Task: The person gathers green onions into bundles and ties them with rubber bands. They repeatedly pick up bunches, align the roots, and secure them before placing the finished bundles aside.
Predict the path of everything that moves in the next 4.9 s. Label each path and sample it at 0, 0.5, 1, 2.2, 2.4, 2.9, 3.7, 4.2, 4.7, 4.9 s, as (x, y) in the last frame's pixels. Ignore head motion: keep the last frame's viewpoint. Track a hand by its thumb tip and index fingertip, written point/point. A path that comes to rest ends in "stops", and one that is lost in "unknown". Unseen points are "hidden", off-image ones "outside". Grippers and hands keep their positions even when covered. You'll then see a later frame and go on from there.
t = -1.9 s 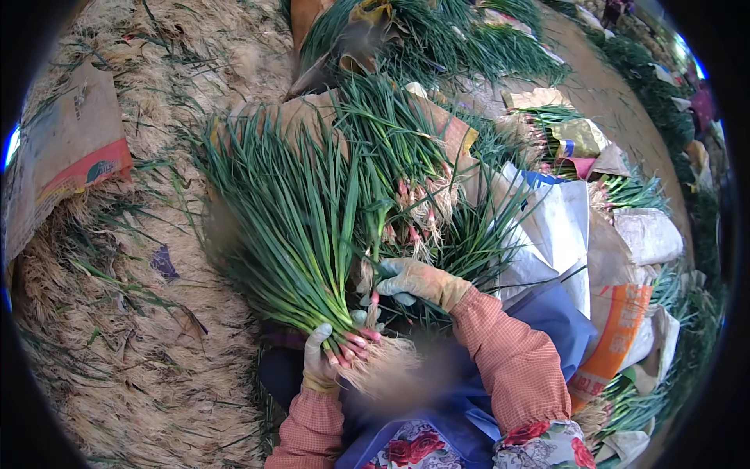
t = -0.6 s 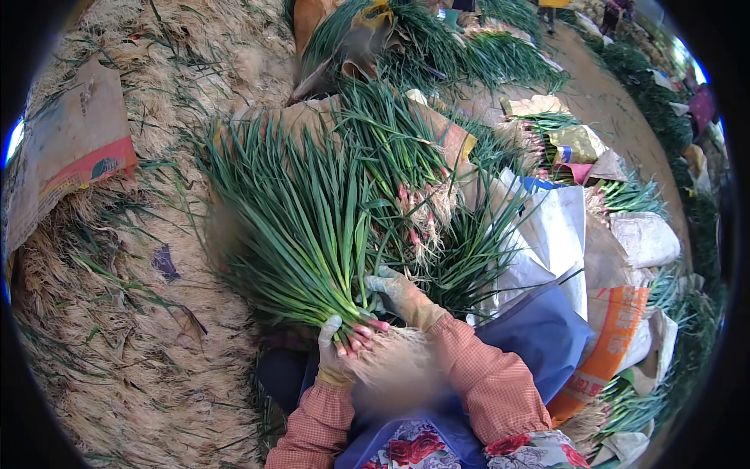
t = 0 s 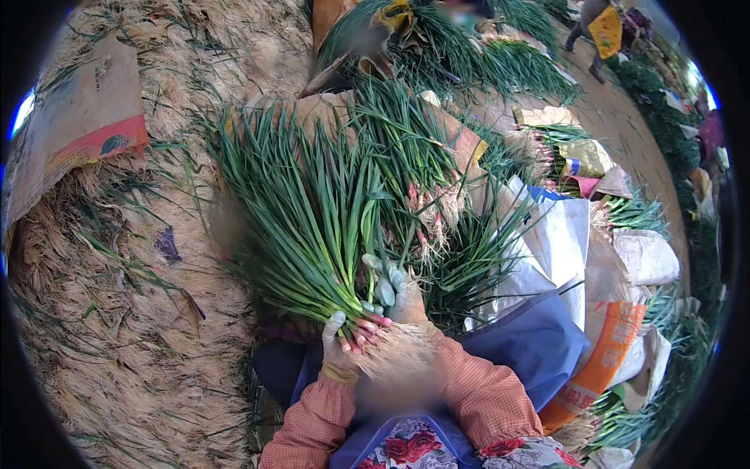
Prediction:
large bunch of green onions: (316, 252) (312, 266) (279, 286) (293, 297) (274, 318) (215, 379) hidden outside outside outside
left hand: (332, 311)/(371, 318) (342, 316)/(375, 311) (333, 328)/(372, 322) (354, 315)/(371, 314) (350, 311)/(371, 313) (262, 345)/(281, 306) outside outside outside outside
right hand: (391, 263)/(373, 260) (429, 280)/(425, 273) (429, 254)/(408, 245) (372, 300)/(369, 276) (374, 304)/(361, 281) (339, 296)/(301, 290) (285, 340)/(282, 334) (304, 325)/(293, 310) (311, 313)/(303, 301) (324, 315)/(317, 307)

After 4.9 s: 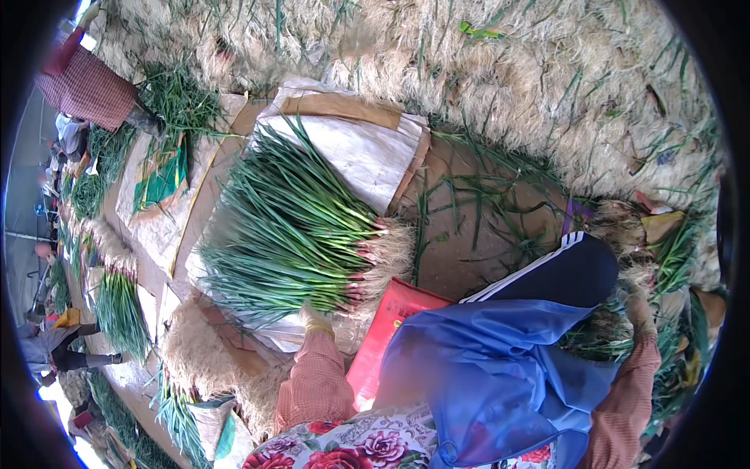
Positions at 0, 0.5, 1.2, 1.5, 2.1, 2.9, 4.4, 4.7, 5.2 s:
small bunch of green onions: hidden hidden hidden (645, 339) (643, 331) (678, 297) (633, 348) stops
left hand: (302, 297)/(308, 293) (313, 282)/(303, 266) (591, 191)/(588, 177) (630, 342)/(632, 337) (609, 343)/(611, 341) (647, 328)/(647, 329) (605, 351)/(602, 354) (588, 361)/(588, 359) (607, 353)/(605, 355)
right hand: (616, 289)/(614, 280) (600, 336)/(603, 330) (608, 350)/(599, 354) (620, 350)/(616, 356) (623, 341)/(621, 336) (641, 395)/(642, 387) (623, 353)/(618, 343) (612, 348)/(606, 354) (621, 376)/(626, 368)

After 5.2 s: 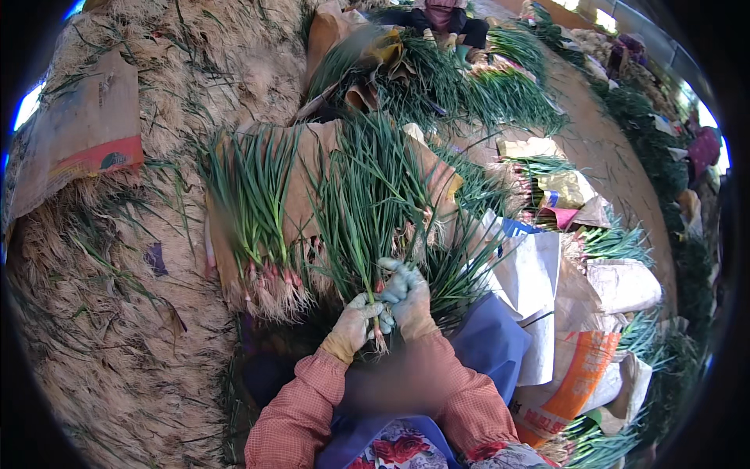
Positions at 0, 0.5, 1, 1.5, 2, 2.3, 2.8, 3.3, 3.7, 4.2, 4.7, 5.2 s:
small bunch of green onions: (361, 258) (337, 251) (326, 266) (332, 252) (321, 249) (339, 257) (348, 264) (345, 269) (341, 266) (355, 263) (306, 246) (322, 237)
left hand: (378, 303)/(383, 297) (364, 292)/(357, 281) (369, 303)/(359, 294) (352, 301)/(343, 289) (352, 297)/(347, 289) (372, 306)/(363, 297) (371, 313)/(370, 305) (370, 315)/(371, 305) (369, 301)/(368, 293) (378, 303)/(384, 300) (346, 275)/(351, 268) (355, 281)/(354, 271)
right hand: (407, 262)/(395, 257) (369, 299)/(369, 303) (401, 260)/(390, 256) (392, 257)/(379, 258) (367, 279)/(368, 276) (362, 286)/(373, 281) (362, 279)/(362, 276) (373, 280)/(371, 281) (394, 272)/(382, 274) (390, 281)/(383, 282) (392, 312)/(403, 309) (393, 288)/(390, 288)

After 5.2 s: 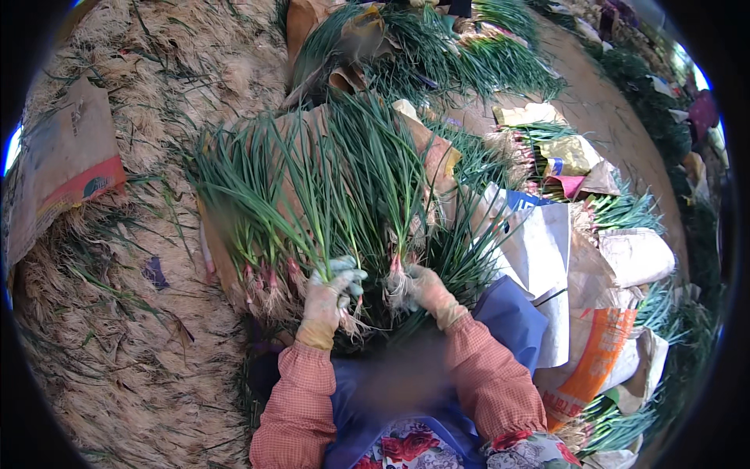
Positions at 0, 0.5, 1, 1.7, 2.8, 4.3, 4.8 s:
small bunch of green onions: (311, 232) (335, 249) (333, 248) (301, 263) (345, 237) (350, 217) (340, 236)
left hand: (351, 275)/(348, 264) (370, 298)/(359, 284) (362, 297)/(352, 287) (337, 312)/(336, 292) (369, 285)/(364, 273) (387, 259)/(375, 244) (375, 273)/(374, 264)
right hand: (392, 276)/(390, 276) (359, 283)/(370, 281) (368, 266)/(370, 275) (385, 264)/(371, 252) (392, 253)/(388, 266) (382, 241)/(392, 241) (379, 241)/(371, 252)

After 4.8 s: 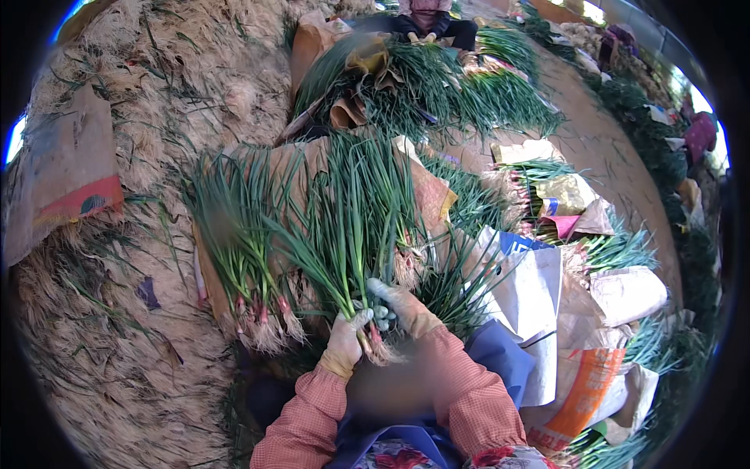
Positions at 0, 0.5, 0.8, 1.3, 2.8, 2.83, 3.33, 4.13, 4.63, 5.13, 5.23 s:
small bunch of green onions: (337, 276) (333, 272) (298, 249) (301, 258) (295, 287) (292, 288) (304, 299) (327, 307) (326, 306) (348, 282) (326, 275)
left hand: (370, 313)/(369, 304) (358, 310)/(355, 303) (336, 285)/(328, 264) (336, 290)/(337, 267) (333, 332)/(335, 307) (331, 333)/(334, 307) (342, 339)/(345, 317) (360, 361)/(348, 332) (357, 358)/(356, 333) (382, 329)/(386, 298) (366, 320)/(363, 300)
right hand: (376, 283)/(367, 292) (428, 270)/(416, 273) (404, 291)/(402, 286) (386, 316)/(381, 289) (377, 345)/(384, 332) (377, 347)/(384, 336) (368, 343)/(377, 338) (354, 347)/(360, 348) (361, 331)/(363, 329) (384, 301)/(384, 300) (370, 310)/(375, 305)

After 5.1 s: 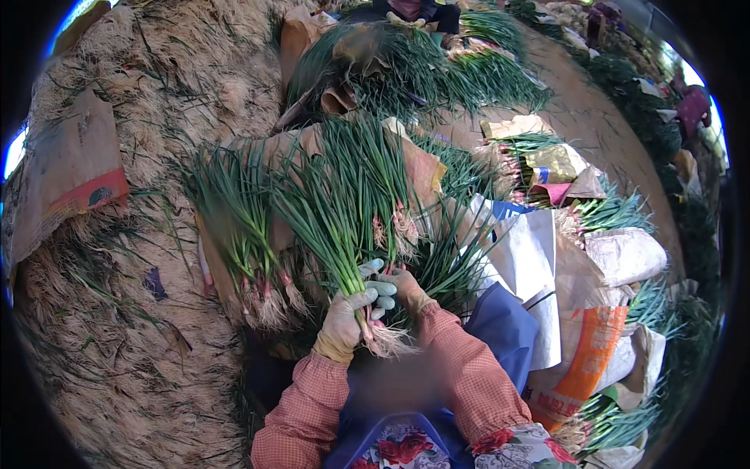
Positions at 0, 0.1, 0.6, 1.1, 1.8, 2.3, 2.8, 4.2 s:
small bunch of green onions: (336, 252) (316, 250) (344, 257) (343, 262) (333, 270) (331, 260) (262, 226) (282, 268)
left hand: (372, 294)/(374, 265) (357, 289)/(353, 270) (378, 303)/(366, 285) (374, 312)/(368, 293) (359, 317)/(361, 303) (349, 307)/(365, 300) (315, 266)/(323, 241) (323, 306)/(318, 277)
right hand: (375, 274)/(375, 274) (362, 284)/(368, 281) (373, 275)/(377, 277) (373, 284)/(369, 291) (387, 264)/(377, 263) (419, 322)/(417, 311) (383, 230)/(394, 221) (367, 327)/(355, 321)

